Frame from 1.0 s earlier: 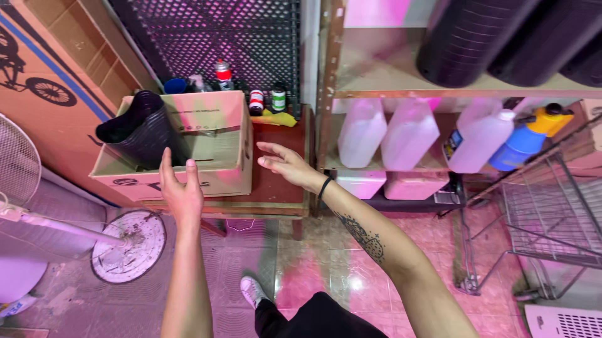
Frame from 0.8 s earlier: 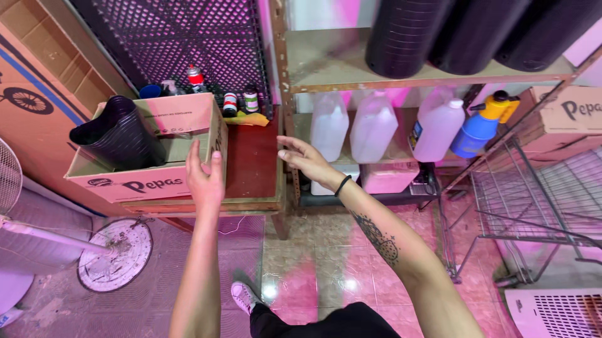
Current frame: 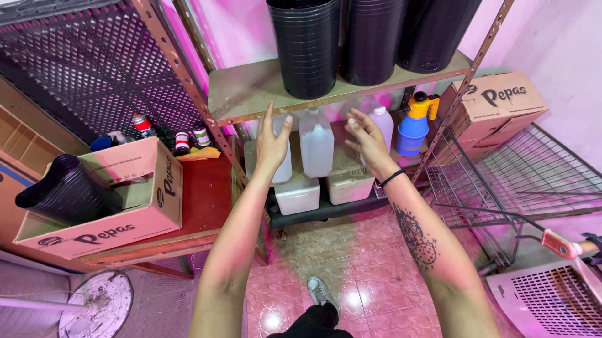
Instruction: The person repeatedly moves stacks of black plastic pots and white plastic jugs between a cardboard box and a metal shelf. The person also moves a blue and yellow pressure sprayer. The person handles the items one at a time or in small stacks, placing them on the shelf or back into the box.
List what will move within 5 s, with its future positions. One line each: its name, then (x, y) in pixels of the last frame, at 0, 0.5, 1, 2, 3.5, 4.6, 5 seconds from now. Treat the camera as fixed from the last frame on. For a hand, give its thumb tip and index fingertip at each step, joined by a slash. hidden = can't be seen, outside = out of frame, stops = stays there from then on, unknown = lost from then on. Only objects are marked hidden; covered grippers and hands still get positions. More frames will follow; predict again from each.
black plastic pot stack: (307, 47) (307, 47) (300, 41) (245, 122) (132, 158) (129, 171) (129, 171)
left hand: (290, 119)/(272, 102) (285, 73)/(267, 59) (285, 64)/(265, 47) (220, 146)/(204, 127) (118, 167)/(112, 166) (169, 180)/(141, 163) (270, 163)/(249, 140)
right hand: (350, 120)/(351, 110) (336, 64)/(343, 59) (326, 51)/(332, 42) (278, 131)/(284, 113) (146, 146)/(155, 146) (235, 160)/(239, 143) (347, 154)/(349, 138)

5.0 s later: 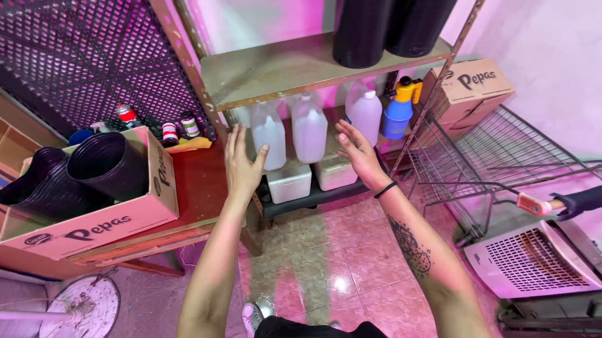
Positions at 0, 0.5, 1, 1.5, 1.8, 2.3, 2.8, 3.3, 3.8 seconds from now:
black plastic pot stack: (362, 31) (362, 31) (362, 31) (357, 17) (357, 17) (336, 76) (265, 126) (120, 169) (28, 194)
left hand: (266, 147)/(244, 124) (320, 100)/(298, 81) (335, 50)/(314, 37) (342, 34)/(323, 17) (339, 38)/(324, 19) (319, 100)/(299, 78) (246, 155)/(227, 133) (103, 201)/(81, 182) outside
right hand: (341, 136)/(341, 121) (427, 120)/(425, 109) (413, 65)/(409, 60) (383, 26)/(384, 20) (383, 26)/(385, 14) (365, 95)/(368, 75) (296, 151)/(299, 123) (157, 185)/(162, 155) (73, 205)/(80, 176)

